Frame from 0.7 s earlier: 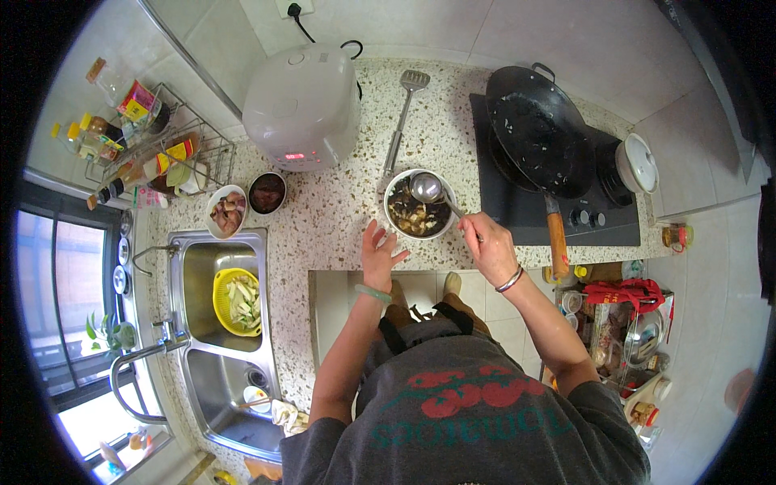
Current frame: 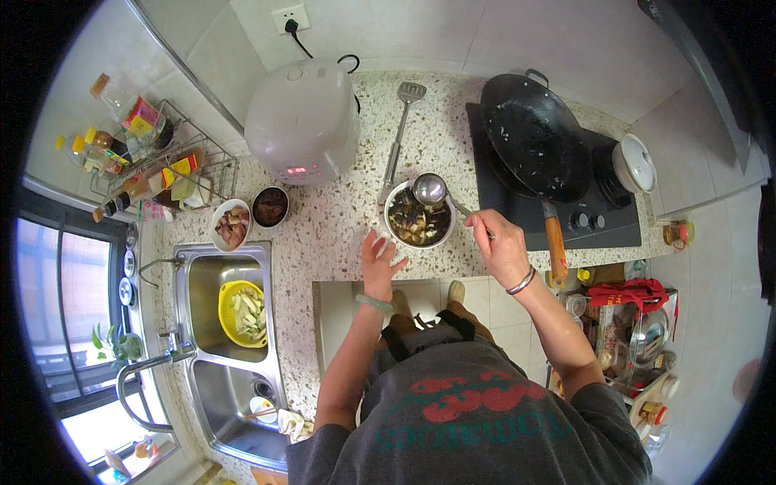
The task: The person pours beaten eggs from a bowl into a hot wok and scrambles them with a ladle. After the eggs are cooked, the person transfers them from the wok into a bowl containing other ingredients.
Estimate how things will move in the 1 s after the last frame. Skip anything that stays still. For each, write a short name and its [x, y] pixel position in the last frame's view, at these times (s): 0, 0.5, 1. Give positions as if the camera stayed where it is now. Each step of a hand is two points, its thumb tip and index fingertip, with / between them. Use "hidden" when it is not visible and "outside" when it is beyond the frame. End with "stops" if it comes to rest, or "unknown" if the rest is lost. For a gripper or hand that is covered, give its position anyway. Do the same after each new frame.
steel ladle: [446, 199] [465, 195] [544, 228]
left hand: [392, 244]/[374, 231] [371, 238]/[373, 228] [403, 251]/[432, 223]
right hand: [477, 218]/[473, 221] [536, 156]/[523, 188] [719, 74]/[708, 159]

